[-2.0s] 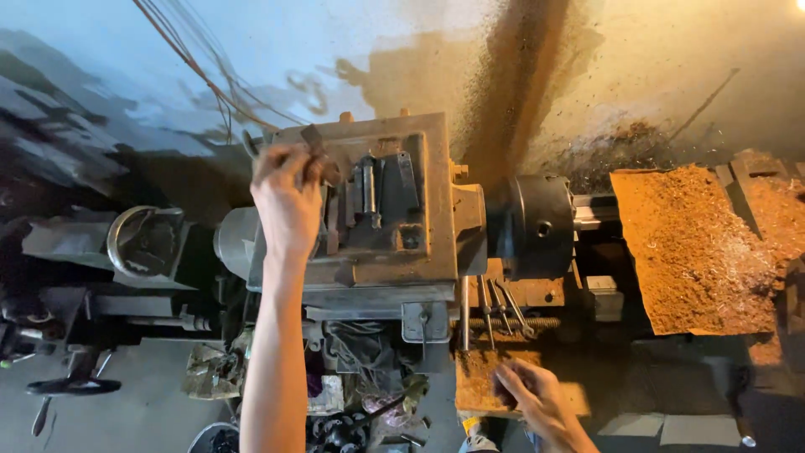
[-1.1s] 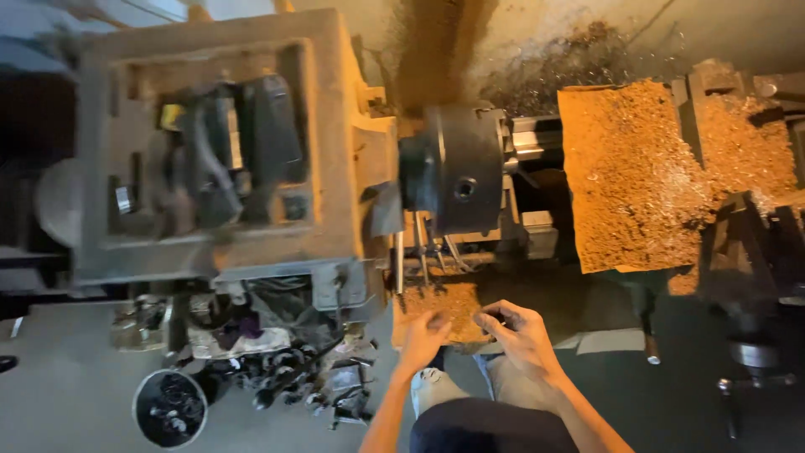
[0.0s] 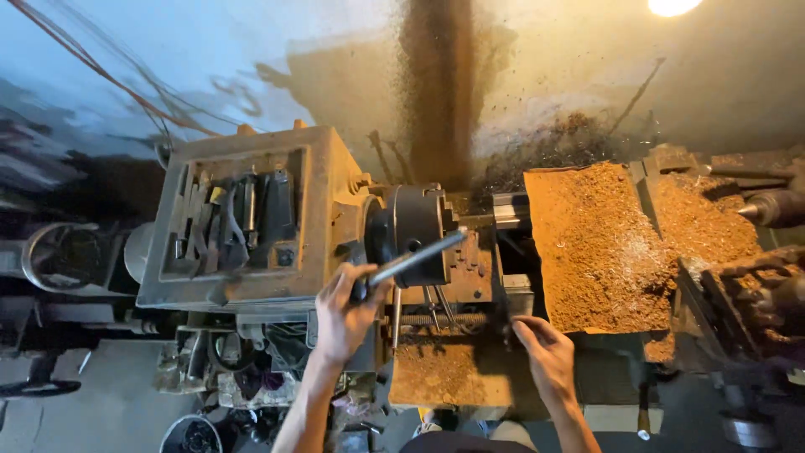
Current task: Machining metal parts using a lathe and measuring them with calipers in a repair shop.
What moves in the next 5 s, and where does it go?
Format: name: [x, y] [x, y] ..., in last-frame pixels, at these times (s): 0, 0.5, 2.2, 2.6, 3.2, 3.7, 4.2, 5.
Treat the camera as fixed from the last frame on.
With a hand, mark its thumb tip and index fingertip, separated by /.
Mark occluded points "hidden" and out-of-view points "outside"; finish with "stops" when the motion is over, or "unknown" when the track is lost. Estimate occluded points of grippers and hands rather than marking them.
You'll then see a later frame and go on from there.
steel T-handle chuck key: [405, 263] [444, 237] [417, 314] [417, 314] [417, 314] hidden hidden hidden
small shiny metal sleeve: hidden hidden [525, 292] [490, 293] [437, 367] [379, 449] outside outside
left hand: [389, 287]/[372, 273] [428, 269]/[386, 252] [493, 321]/[504, 311] [500, 284]/[513, 284] unknown
right hand: [520, 328]/[514, 321] [571, 236]/[562, 228] [535, 299]/[535, 289] [643, 200]/[646, 202] outside [548, 128]/[540, 153] outside outside

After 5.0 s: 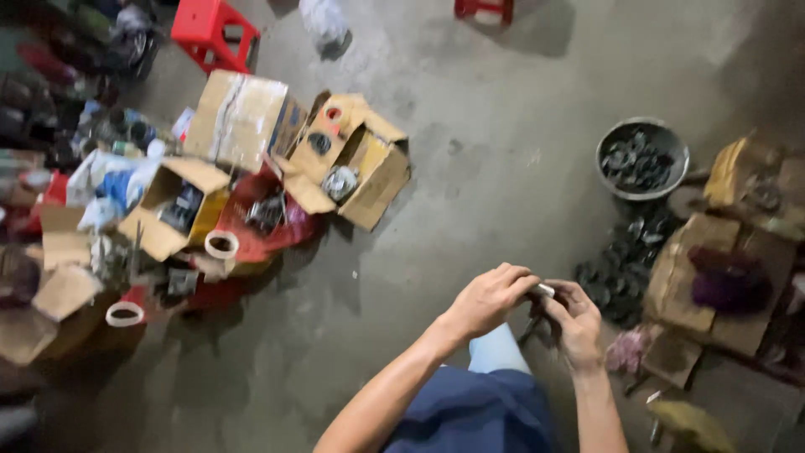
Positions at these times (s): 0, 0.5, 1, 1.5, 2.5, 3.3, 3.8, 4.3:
small shiny metal sleeve: [542, 289] [604, 10] outside outside outside outside outside outside
left hand: [526, 300]/[536, 282] [598, 5]/outside outside outside outside outside outside outside
right hand: [549, 304]/[548, 290] [612, 35]/[615, 18] outside outside outside outside outside unknown

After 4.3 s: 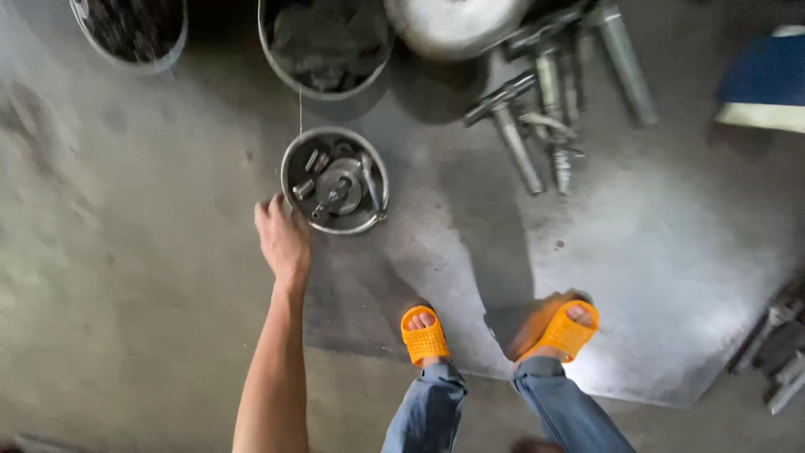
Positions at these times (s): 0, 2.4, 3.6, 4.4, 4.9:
left hand: [296, 215]/[281, 200] outside outside outside outside

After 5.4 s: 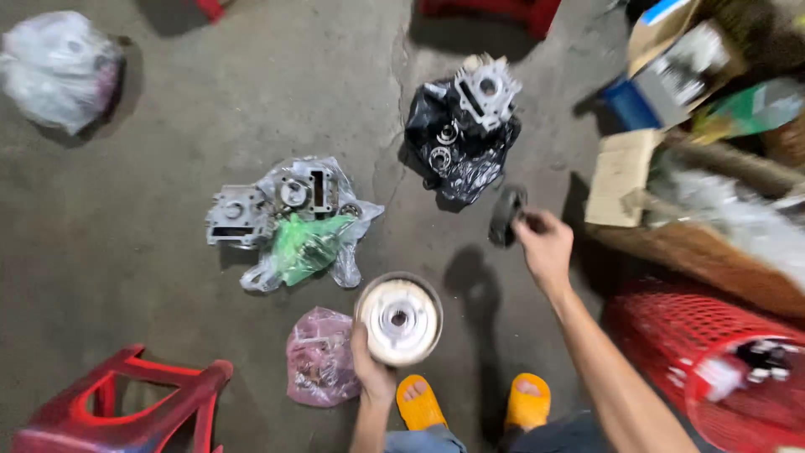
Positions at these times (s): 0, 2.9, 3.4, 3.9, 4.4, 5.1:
round clutch drum with geared shaft: [399, 320] hidden hidden hidden hidden outside
round clutch shoe assembly: [507, 216] hidden hidden hidden outside outside

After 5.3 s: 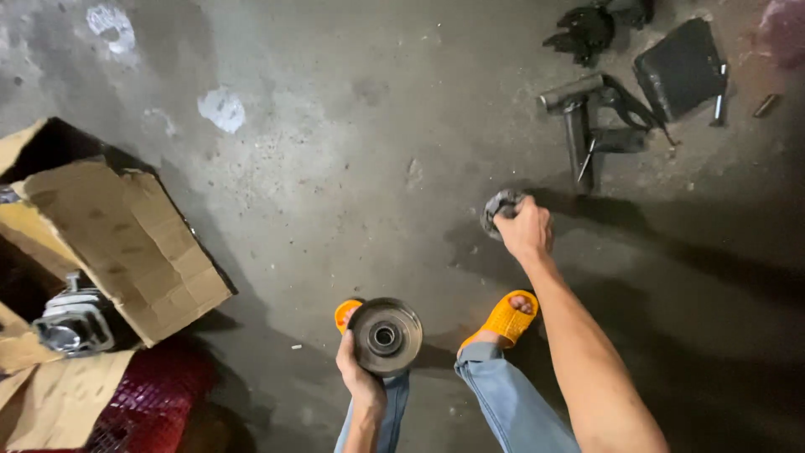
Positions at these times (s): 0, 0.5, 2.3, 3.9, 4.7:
round clutch drum with geared shaft: [385, 336] outside hidden hidden hidden
round clutch shoe assembly: [503, 213] [488, 167] stops
left hand: [344, 334]/[367, 312] outside unknown
right hand: [499, 216]/[518, 209] outside unknown

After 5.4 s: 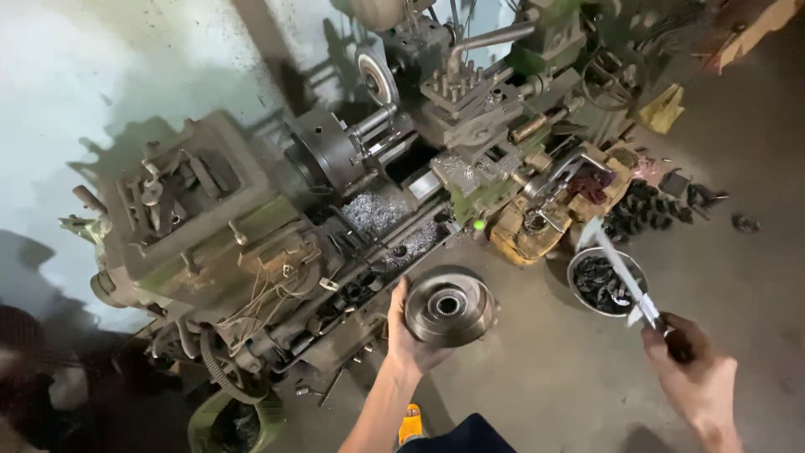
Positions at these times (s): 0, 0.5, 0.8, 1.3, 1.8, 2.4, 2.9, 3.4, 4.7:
round clutch drum with geared shaft: [448, 306] [442, 300] [449, 319] [443, 338] [423, 355] [411, 369] [415, 372] [418, 323] hidden
steel vernier caliper: [633, 287] [529, 364] [504, 359] [500, 364] [482, 387] [477, 401] [480, 399] [507, 407] [244, 123]
left hand: [401, 277]/[454, 276] [404, 269]/[444, 275] [413, 286]/[438, 298] [412, 311]/[433, 316] [378, 341]/[442, 326] [359, 364]/[441, 339] [366, 366]/[436, 336] [390, 311]/[407, 303] unknown
right hand: [657, 339]/[669, 322] [560, 387]/[579, 370] [526, 381]/[550, 357] [525, 383]/[545, 364] [520, 408]/[541, 386] [516, 421]/[538, 395] [517, 421]/[536, 390] [541, 434]/[556, 413] [258, 135]/[257, 127]

